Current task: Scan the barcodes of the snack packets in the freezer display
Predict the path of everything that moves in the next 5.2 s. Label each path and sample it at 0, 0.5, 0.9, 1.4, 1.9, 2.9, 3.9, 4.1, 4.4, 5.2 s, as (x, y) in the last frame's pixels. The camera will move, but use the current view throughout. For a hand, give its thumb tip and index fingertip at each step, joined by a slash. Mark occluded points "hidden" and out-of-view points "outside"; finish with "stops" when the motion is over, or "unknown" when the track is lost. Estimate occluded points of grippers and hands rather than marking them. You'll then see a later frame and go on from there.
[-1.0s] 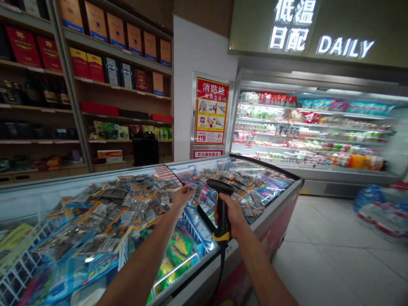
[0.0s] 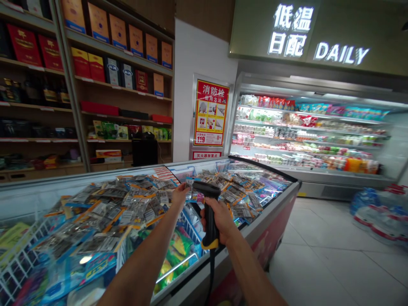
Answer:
black and yellow barcode scanner: (210, 214) (211, 221) (206, 216) (216, 213) (252, 212) (256, 220) (215, 219) (213, 216) (213, 210) (228, 205)
orange-edged snack packet: hidden hidden hidden hidden hidden (230, 205) (191, 182) (190, 181) (184, 185) hidden
right hand: (206, 198)/(203, 206) (208, 202)/(204, 210) (201, 199)/(200, 208) (213, 197)/(211, 204) (249, 199)/(248, 205) (254, 207)/(253, 214) (213, 203)/(210, 208) (211, 200)/(208, 206) (212, 196)/(211, 204) (229, 196)/(227, 198)

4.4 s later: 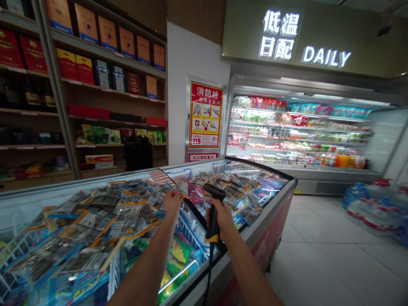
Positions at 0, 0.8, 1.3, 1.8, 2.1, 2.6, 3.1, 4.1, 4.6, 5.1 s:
black and yellow barcode scanner: (214, 212) (228, 207) (228, 206) (224, 208) (221, 212) (222, 212) (226, 211) (246, 213) (228, 216) (228, 215)
orange-edged snack packet: hidden hidden hidden (198, 188) (194, 181) (189, 182) hidden hidden hidden hidden
clear snack packet: hidden hidden hidden hidden hidden hidden hidden (216, 192) (199, 185) (192, 185)
left hand: (178, 192)/(179, 193) (176, 200)/(176, 199) (202, 194)/(200, 190) (200, 187)/(201, 186) (188, 183)/(194, 178) (184, 181)/(191, 177) unknown
right hand: (212, 198)/(211, 206) (229, 197)/(226, 200) (230, 198)/(228, 202) (226, 199)/(221, 201) (223, 199)/(216, 205) (223, 199)/(216, 203) (228, 199)/(222, 203) (247, 202)/(242, 205) (227, 202)/(222, 208) (226, 201)/(223, 207)

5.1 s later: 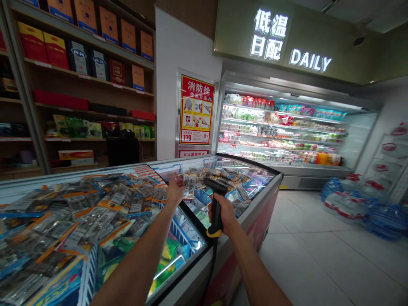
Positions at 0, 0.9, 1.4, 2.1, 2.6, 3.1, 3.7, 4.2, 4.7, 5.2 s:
black and yellow barcode scanner: (216, 207) (248, 207) (258, 212) (215, 221) (209, 221) (213, 205) (223, 200) (240, 195) (241, 192) (207, 193)
blue-edged snack packet: hidden hidden (238, 204) (186, 179) (177, 179) (148, 178) (156, 188) hidden hidden hidden
blue-edged snack packet: hidden hidden hidden hidden hidden hidden hidden hidden (215, 188) (189, 181)
left hand: (185, 187)/(176, 172) (191, 189)/(193, 179) (235, 211)/(234, 204) (183, 185)/(181, 183) (176, 184)/(173, 181) (152, 185)/(149, 179) (174, 195)/(171, 193) (171, 191)/(169, 187) (216, 196)/(212, 189) (191, 187)/(190, 181)
right hand: (214, 193)/(211, 200) (247, 194)/(244, 198) (257, 198)/(253, 203) (213, 203)/(209, 211) (207, 203)/(203, 209) (212, 190)/(210, 196) (221, 186)/(218, 193) (239, 184)/(236, 190) (238, 181)/(237, 188) (206, 179)/(203, 187)

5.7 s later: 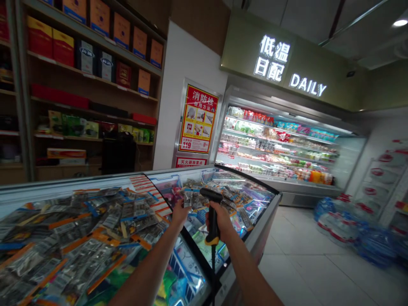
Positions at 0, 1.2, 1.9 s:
black and yellow barcode scanner: (212, 216) (222, 202) (217, 215)
right hand: (211, 201)/(208, 209) (222, 192)/(221, 197) (217, 203)/(214, 210)

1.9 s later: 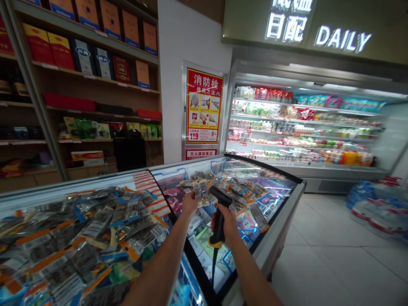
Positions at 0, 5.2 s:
black and yellow barcode scanner: (219, 217) (221, 232)
right hand: (218, 202)/(216, 210) (223, 218)/(217, 226)

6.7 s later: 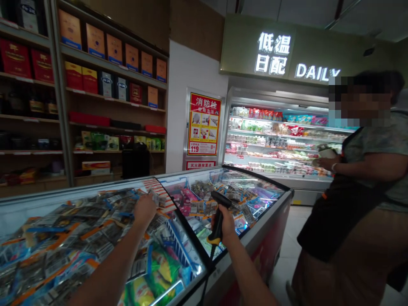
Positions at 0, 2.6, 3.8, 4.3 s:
black and yellow barcode scanner: (218, 217) (222, 219) (233, 226) (225, 236)
left hand: (151, 202)/(154, 197) (165, 204)/(165, 201) (212, 214)/(208, 209) unknown
right hand: (220, 203)/(217, 211) (222, 205)/(219, 211) (232, 211)/(229, 218) (221, 219)/(218, 225)

